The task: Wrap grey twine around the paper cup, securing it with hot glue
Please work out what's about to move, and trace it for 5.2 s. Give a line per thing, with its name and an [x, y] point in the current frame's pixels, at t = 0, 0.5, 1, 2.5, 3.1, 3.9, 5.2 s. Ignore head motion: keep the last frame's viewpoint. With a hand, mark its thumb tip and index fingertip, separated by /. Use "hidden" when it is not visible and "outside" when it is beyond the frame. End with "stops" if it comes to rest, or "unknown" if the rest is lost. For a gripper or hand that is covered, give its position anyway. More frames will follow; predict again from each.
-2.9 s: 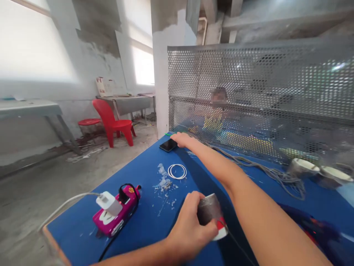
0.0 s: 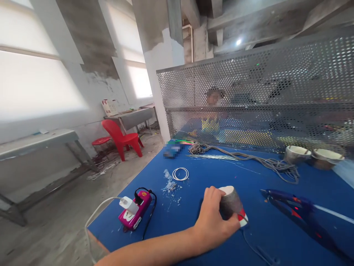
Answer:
blue hot glue gun: [296, 208] [296, 208] [298, 206] [327, 263] outside outside [332, 264]
left hand: [230, 216]/[228, 204] [236, 217]/[233, 206] [233, 209]/[230, 200] [231, 209]/[226, 204] [233, 213]/[231, 208] [233, 213]/[231, 210] [235, 216]/[232, 212]

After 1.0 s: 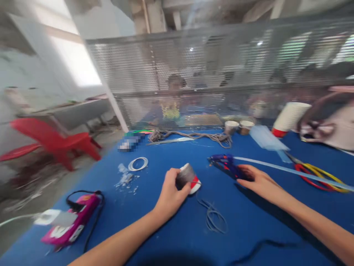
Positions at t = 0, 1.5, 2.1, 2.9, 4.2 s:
blue hot glue gun: [228, 166] [233, 196] [227, 203] [229, 207] [236, 195]
left hand: [186, 184]/[184, 177] [183, 184]/[179, 181] [185, 186]/[182, 183] [185, 187]/[182, 184] [185, 189]/[182, 186]
right hand: [238, 179]/[233, 167] [221, 203]/[227, 207] [215, 212]/[224, 215] [216, 215]/[223, 214] [221, 204]/[234, 213]

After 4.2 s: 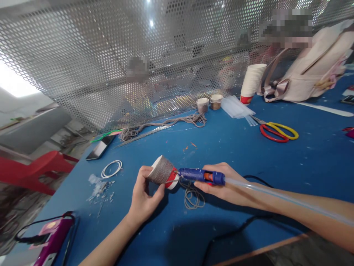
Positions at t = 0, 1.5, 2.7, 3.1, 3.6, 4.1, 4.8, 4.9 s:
twine-wrapped paper cup: [164, 172] [162, 168] [162, 168] [163, 171] [168, 178] stops
blue hot glue gun: [201, 176] [194, 132] stops
left hand: [162, 182]/[157, 181] [160, 176]/[156, 173] [161, 178]/[156, 174] [163, 179]/[157, 178] [168, 183]/[163, 180] [168, 183]/[163, 179] [165, 186]/[160, 182] [164, 185]/[159, 183]
right hand: [195, 186]/[209, 189] [192, 138]/[195, 140] [171, 183]/[171, 166] [177, 180]/[177, 179] [177, 175]/[179, 177] [177, 175]/[180, 177] stops

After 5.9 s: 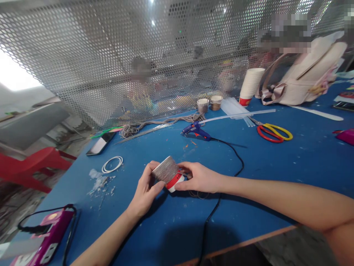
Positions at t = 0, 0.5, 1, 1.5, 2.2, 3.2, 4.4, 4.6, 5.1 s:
twine-wrapped paper cup: [169, 174] [170, 168] [167, 170] [168, 172] [165, 166] [162, 163] [153, 157] stops
blue hot glue gun: [195, 131] [195, 131] [195, 131] [195, 131] [195, 131] [193, 128] [181, 157] stops
grey twine strand: [198, 194] [191, 190] [185, 185] [194, 193] [172, 197] [192, 189] stops
left hand: [163, 180]/[163, 174] [167, 177]/[165, 161] [168, 178]/[165, 168] [169, 180]/[169, 169] [165, 175]/[160, 168] [163, 172]/[158, 166] [157, 163]/[154, 156] [158, 163]/[155, 157] [160, 163]/[156, 159]
right hand: [173, 189]/[170, 172] [173, 184]/[174, 164] [177, 179]/[178, 171] [178, 176]/[177, 178] [177, 229]/[181, 213] [194, 134]/[195, 135] [179, 161]/[183, 163] [180, 162]/[185, 163] [180, 164]/[185, 165]

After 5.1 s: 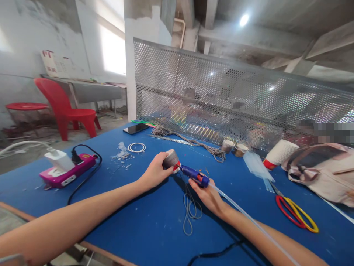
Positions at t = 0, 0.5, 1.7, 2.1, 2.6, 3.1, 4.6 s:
twine-wrapped paper cup: [171, 160] [172, 161] [172, 162] [172, 161] [172, 163] [172, 162] [176, 177]
blue hot glue gun: [195, 175] [194, 179] [197, 176] [199, 173] [201, 171] [207, 158] [213, 161]
grey twine strand: [191, 208] [191, 208] [191, 208] [191, 208] [191, 208] [191, 208] [187, 218]
left hand: [174, 167]/[172, 163] [174, 168]/[172, 164] [174, 168]/[173, 164] [173, 169]/[173, 164] [173, 169]/[174, 162] [173, 167]/[173, 160] [178, 185]/[177, 175]
right hand: [189, 180]/[192, 184] [188, 183]/[193, 189] [192, 180]/[196, 186] [194, 177]/[201, 186] [195, 174]/[200, 187] [203, 161]/[203, 165] [185, 191]/[187, 188]

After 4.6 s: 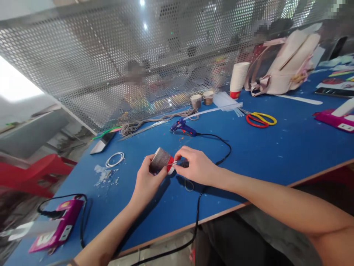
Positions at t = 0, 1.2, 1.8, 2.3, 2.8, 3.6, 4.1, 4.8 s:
left hand: [167, 166]/[162, 159] [169, 169]/[164, 162] [168, 168]/[163, 165] [167, 169]/[161, 168] [166, 170]/[159, 167] [166, 170]/[158, 168] [151, 164]/[155, 166] [151, 162]/[157, 159]
right hand: [175, 166]/[175, 163] [174, 165]/[175, 166] [174, 164]/[176, 165] [173, 165]/[175, 166] [173, 164]/[175, 165] [175, 163]/[176, 164] [176, 178]/[169, 158] [177, 160]/[171, 156]

